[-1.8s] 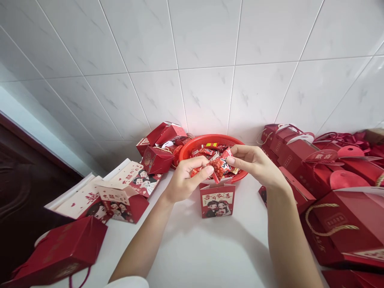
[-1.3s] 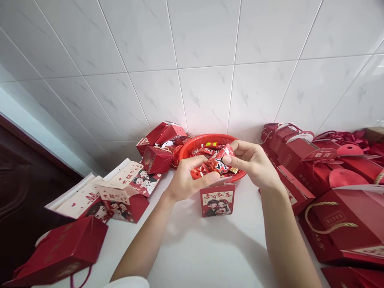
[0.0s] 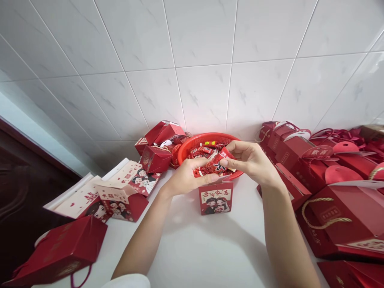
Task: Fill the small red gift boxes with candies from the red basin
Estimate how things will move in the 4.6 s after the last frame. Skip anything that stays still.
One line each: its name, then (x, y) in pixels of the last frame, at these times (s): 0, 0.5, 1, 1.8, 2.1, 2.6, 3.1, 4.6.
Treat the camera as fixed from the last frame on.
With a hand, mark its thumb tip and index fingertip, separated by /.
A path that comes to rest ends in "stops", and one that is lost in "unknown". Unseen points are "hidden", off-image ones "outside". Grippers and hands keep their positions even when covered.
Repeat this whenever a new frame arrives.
red gift box with cartoon couple: (216, 198) (215, 198) (218, 198) (222, 206) (221, 205) (212, 195) (211, 185) (221, 188)
handful of red wrapped candies: (215, 164) (215, 175) (220, 176) (219, 209) hidden hidden hidden hidden
left hand: (220, 174)/(221, 166) (205, 181)/(208, 185) (213, 185)/(220, 181) (217, 221)/(233, 191) (211, 204)/(225, 188) (203, 182)/(216, 167) (204, 163)/(202, 153) (210, 166)/(211, 163)
right hand: (220, 161)/(225, 160) (219, 175)/(216, 175) (225, 174)/(223, 175) (234, 198)/(223, 199) (235, 188)/(232, 183) (231, 180)/(226, 179) (220, 173)/(221, 172) (226, 158)/(227, 166)

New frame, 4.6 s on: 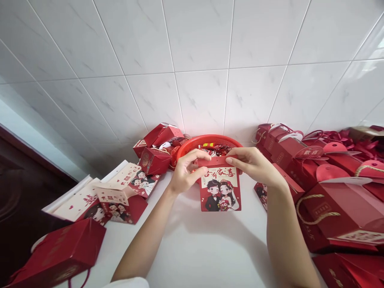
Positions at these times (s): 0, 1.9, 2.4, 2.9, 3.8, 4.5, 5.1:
dark red gift box with cord handles: (63, 252) (63, 252) (63, 252) (66, 268) (194, 215) (194, 210) (194, 217)
left hand: (209, 166)/(210, 163) (236, 166)/(241, 162) (77, 176)/(47, 195) (64, 279)/(54, 257) (195, 202)/(196, 199) (189, 195)/(187, 195) (191, 200)/(192, 191)
right hand: (224, 158)/(225, 166) (320, 107)/(319, 115) (226, 233)/(225, 225) (219, 229)/(216, 221) (192, 215)/(201, 198) (200, 207)/(203, 196) (198, 195)/(197, 199)

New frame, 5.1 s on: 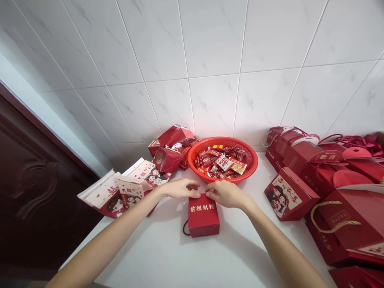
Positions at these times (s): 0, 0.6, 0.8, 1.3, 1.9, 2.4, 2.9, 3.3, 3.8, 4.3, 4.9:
dark red gift box with cord handles: (203, 214) (197, 206) (197, 203) (202, 195) (212, 210) (221, 215) (227, 209) (229, 205) stops
right hand: (208, 193)/(206, 197) (209, 187)/(202, 192) (210, 186)/(202, 189) (202, 184)/(204, 186) (216, 204)/(213, 193) (246, 199)/(236, 194) (241, 187)/(251, 188) (236, 161)/(241, 168) (221, 178)/(222, 174) (223, 175)/(224, 170) (223, 158)/(226, 160)

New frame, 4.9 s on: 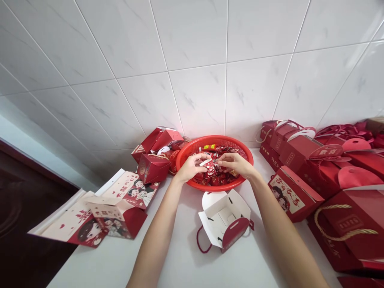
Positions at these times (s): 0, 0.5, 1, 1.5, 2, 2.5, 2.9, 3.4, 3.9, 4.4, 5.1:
bunch of red and white candy packets: (222, 166) (221, 162) (216, 166) (224, 162) (218, 165) (220, 162) (222, 162) (223, 161) (229, 159) stops
left hand: (208, 171)/(211, 160) (208, 167)/(211, 164) (212, 162)/(212, 165) (208, 175)/(211, 169) (212, 164)/(211, 156) (218, 172)/(216, 169) (217, 170)/(219, 167) (215, 165)/(215, 161) (198, 159)/(201, 153) (209, 178)/(206, 158) (207, 153)/(200, 145)
right hand: (215, 163)/(219, 164) (220, 156)/(221, 156) (212, 168)/(209, 163) (220, 153)/(217, 155) (212, 168)/(216, 165) (214, 165)/(218, 163) (215, 164)/(219, 163) (217, 161)/(220, 162) (222, 154)/(225, 155) (224, 152)/(227, 153) (231, 144)/(234, 146)

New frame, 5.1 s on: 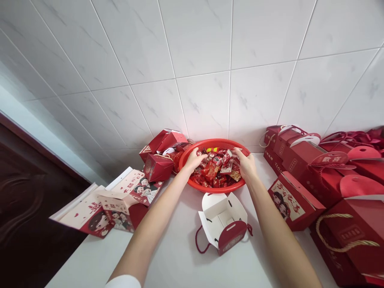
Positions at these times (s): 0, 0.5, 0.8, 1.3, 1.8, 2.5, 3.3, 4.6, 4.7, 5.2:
left hand: (209, 155)/(203, 147) (214, 176)/(216, 177) (211, 177)/(212, 175) (210, 181)/(211, 176) unknown
right hand: (232, 147)/(235, 149) (231, 146)/(234, 150) (231, 146)/(232, 150) (230, 147)/(232, 150) (230, 147)/(231, 150) (228, 149)/(229, 150) (228, 155)/(226, 152) (236, 154)/(237, 148) (236, 154)/(237, 150) (233, 152)/(236, 152)

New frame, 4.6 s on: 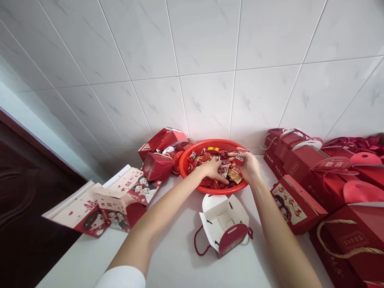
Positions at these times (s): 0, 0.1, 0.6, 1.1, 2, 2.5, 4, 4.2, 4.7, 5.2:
left hand: (227, 186)/(221, 170) (225, 185)/(220, 171) (217, 173)/(219, 170) (222, 151)/(217, 154) (228, 154)/(222, 157) (226, 155)/(225, 154) (221, 189)/(214, 185) (221, 188)/(214, 184) (214, 187)/(214, 185) (212, 184)/(214, 185)
right hand: (239, 156)/(239, 150) (239, 156)/(239, 152) (235, 154)/(239, 153) (234, 153)/(236, 153) (227, 155)/(228, 155) (226, 155)/(226, 156) (233, 150)/(234, 152) stops

